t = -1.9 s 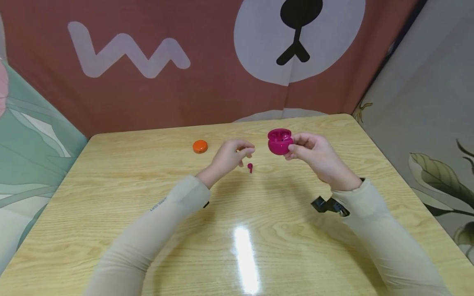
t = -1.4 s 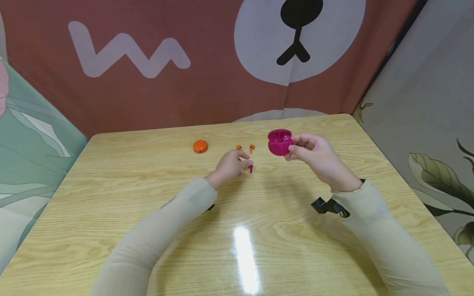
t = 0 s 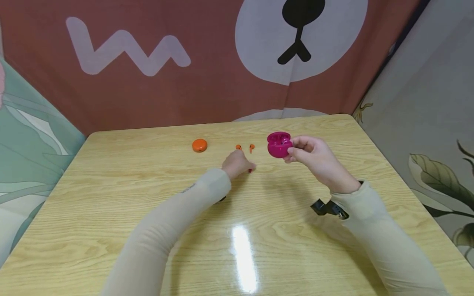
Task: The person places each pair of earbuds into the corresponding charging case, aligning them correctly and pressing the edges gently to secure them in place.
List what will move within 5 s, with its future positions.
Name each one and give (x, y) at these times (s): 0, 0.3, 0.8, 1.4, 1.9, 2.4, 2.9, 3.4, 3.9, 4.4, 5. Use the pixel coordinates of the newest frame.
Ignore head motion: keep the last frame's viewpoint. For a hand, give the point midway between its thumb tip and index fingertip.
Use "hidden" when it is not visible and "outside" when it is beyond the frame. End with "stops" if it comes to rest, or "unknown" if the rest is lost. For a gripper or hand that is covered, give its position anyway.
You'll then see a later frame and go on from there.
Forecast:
magenta earbud: (250, 170) (247, 170) (246, 169) (245, 159) (248, 158) (250, 156) (253, 153) (259, 146) (267, 140) (273, 141) (272, 142)
left hand: (254, 168) (252, 169) (252, 166) (249, 154) (252, 153) (252, 151) (255, 147) (260, 139) (269, 136) (273, 137) (274, 139)

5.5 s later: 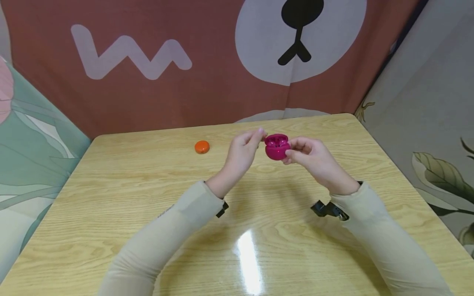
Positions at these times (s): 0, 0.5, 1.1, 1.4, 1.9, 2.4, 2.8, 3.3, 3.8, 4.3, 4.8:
magenta charging case: (277, 148) (280, 148) (295, 142) (302, 144) (309, 147) (315, 147) (319, 148) (320, 150) stops
left hand: (268, 132) (275, 136) (290, 142) (298, 143) (306, 145) (312, 146) (315, 147) (317, 152) (317, 152) (315, 154) (316, 156)
right hand: (285, 151) (288, 150) (303, 140) (310, 141) (318, 145) (324, 146) (326, 147) (328, 148) (329, 147) (327, 150) (327, 152)

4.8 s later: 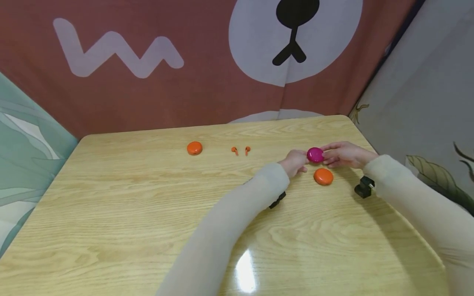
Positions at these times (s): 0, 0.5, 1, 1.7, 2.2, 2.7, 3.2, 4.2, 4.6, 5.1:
left hand: (310, 158) (308, 160) (306, 160) (286, 160) (264, 157) (249, 156) (233, 155) (202, 153) (196, 152) (187, 153)
right hand: (321, 154) (322, 155) (324, 153) (327, 144) (318, 144) (306, 143) (294, 144) (266, 143) (256, 142) (243, 143)

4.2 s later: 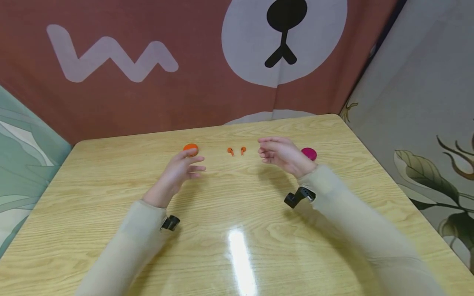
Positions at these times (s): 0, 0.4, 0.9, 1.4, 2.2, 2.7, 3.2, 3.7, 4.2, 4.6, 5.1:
left hand: (198, 154) (193, 153) (184, 154) (177, 155) (177, 154) (178, 154) (180, 152) (184, 151) (187, 152) stops
right hand: (261, 142) (251, 141) (238, 143) (227, 144) (213, 144) (204, 147) (201, 148) (199, 149) (199, 149) stops

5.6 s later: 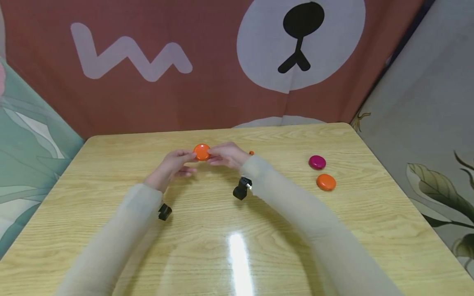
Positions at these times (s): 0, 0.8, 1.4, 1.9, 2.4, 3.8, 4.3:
orange charging case: (202, 152) (210, 157) (215, 158) (218, 161) (226, 163) (249, 164) (259, 166)
left hand: (197, 155) (205, 160) (209, 160) (213, 163) (220, 166) (243, 164) (254, 167)
right hand: (208, 152) (216, 157) (222, 158) (226, 161) (233, 164) (257, 166) (266, 167)

